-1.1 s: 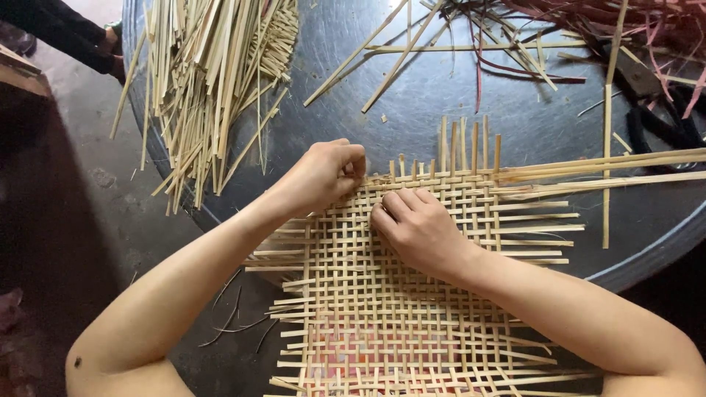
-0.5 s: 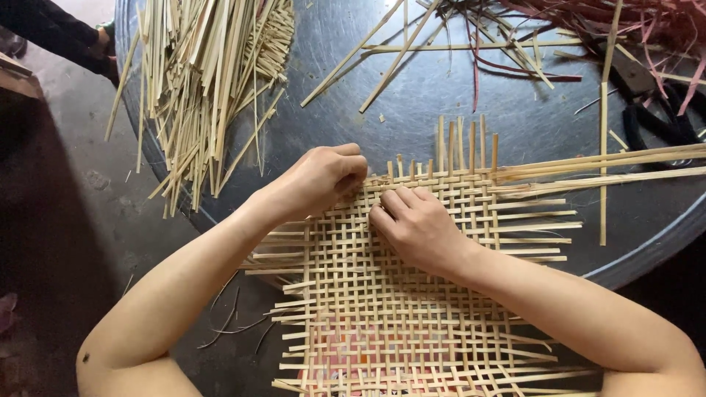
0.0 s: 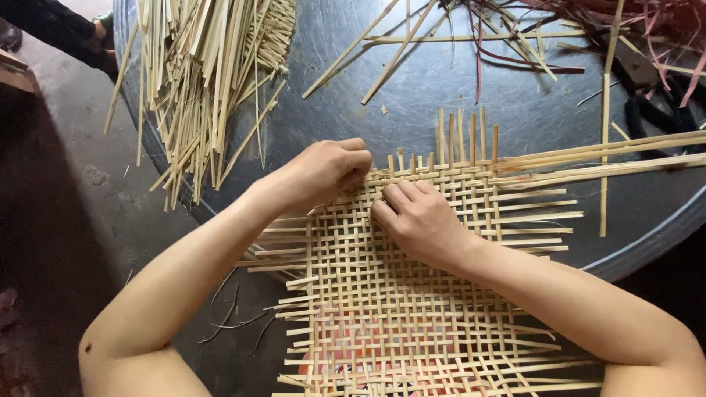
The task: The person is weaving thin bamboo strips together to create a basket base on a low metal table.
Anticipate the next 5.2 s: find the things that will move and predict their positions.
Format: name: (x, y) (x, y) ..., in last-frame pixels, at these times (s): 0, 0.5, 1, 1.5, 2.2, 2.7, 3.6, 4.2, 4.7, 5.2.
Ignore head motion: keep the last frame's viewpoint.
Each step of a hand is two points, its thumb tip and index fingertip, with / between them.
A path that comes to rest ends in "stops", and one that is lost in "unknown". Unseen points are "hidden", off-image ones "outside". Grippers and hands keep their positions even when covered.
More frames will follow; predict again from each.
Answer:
woven bamboo basket base: (405, 276) (406, 277) (405, 275) (405, 273) (415, 277) (413, 270) (430, 266) (425, 263) (426, 265) (416, 306)
left hand: (360, 174)/(357, 178) (357, 185)/(358, 183) (357, 186)/(356, 182) (330, 166)/(334, 140) (404, 265)/(407, 199) (170, 307)/(211, 300) (321, 311)/(326, 298) (327, 324)/(329, 316) (328, 319)/(331, 311) (315, 354)/(321, 352)
right hand: (378, 211)/(384, 208) (378, 211)/(385, 208) (378, 210)/(383, 209) (432, 214)/(425, 194) (451, 260)/(441, 206) (674, 356)/(668, 347) (634, 332)/(602, 291) (545, 338)/(570, 294) (539, 347)/(560, 305) outside/(613, 364)

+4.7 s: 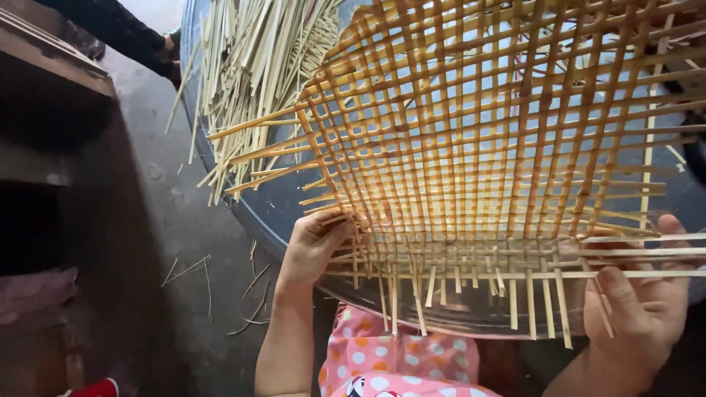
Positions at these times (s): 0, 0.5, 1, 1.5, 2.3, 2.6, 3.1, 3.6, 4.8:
woven bamboo basket base: (466, 171) (448, 221) (496, 246) (476, 198) (485, 191) (474, 188) (469, 188) (471, 192) (473, 194)
left hand: (352, 228)/(356, 218) (336, 265)/(344, 262) (417, 244)/(415, 211) (450, 55)/(445, 48) (434, 34)/(442, 9) (447, 51)/(451, 27) (445, 49)/(450, 27) (447, 46)/(445, 39) (438, 34)/(451, 26)
right hand: (613, 269)/(665, 217) outside (489, 278)/(486, 227) (478, 227)/(465, 163) outside (489, 3)/(463, 3) (469, 26)/(467, 8) (461, 15)/(475, 6) (469, 22)/(484, 31)

